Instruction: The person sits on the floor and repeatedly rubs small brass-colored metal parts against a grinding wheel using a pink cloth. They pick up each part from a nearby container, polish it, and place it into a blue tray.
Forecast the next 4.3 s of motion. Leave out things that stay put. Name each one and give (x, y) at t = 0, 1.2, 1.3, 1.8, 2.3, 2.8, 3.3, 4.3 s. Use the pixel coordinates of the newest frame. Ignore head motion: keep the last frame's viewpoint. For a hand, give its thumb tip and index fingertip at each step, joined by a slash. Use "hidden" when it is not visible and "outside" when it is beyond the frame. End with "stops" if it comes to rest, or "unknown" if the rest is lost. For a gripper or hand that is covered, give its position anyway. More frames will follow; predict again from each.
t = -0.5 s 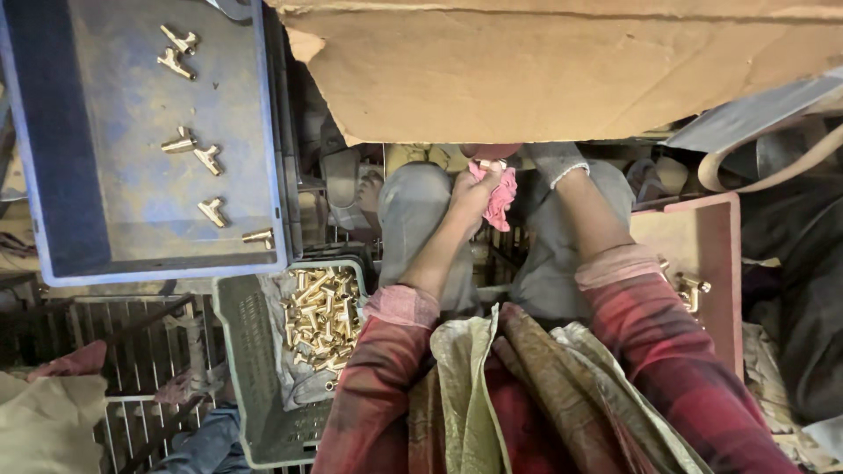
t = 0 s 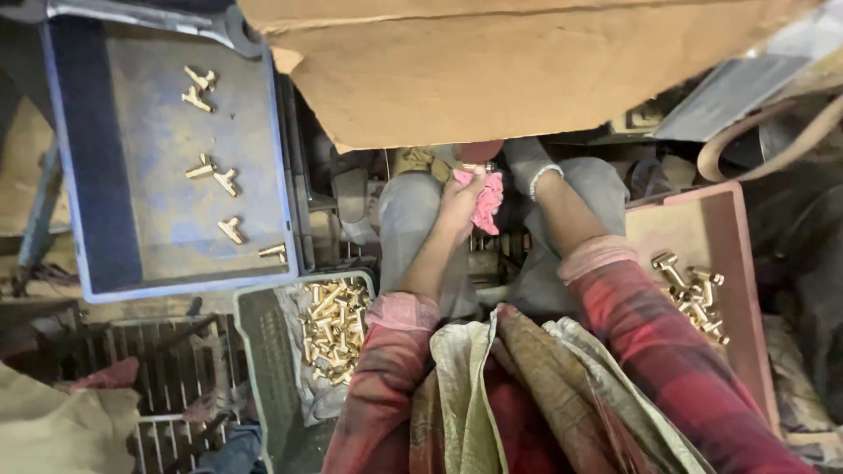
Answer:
pink cloth: (486, 201) (497, 200) (497, 202) (495, 209) (488, 207) (455, 230) (447, 224) (466, 202)
long brass fitting with central ring: (485, 166) (531, 158) (527, 158) (507, 171) (494, 167) (506, 177) (510, 219) (505, 183)
left hand: (482, 166)/(496, 175) (500, 175)/(503, 171) (499, 176)/(501, 168) (492, 173)/(509, 187) (486, 171)/(505, 188) (449, 191)/(474, 205) (455, 190)/(462, 188) (438, 151)/(440, 147)
right hand: (508, 160)/(498, 147) (538, 162)/(537, 154) (535, 152)/(531, 133) (511, 116)/(513, 96) (516, 130)/(498, 134) (524, 181)/(515, 177) (536, 222)/(535, 233) (529, 177)/(535, 157)

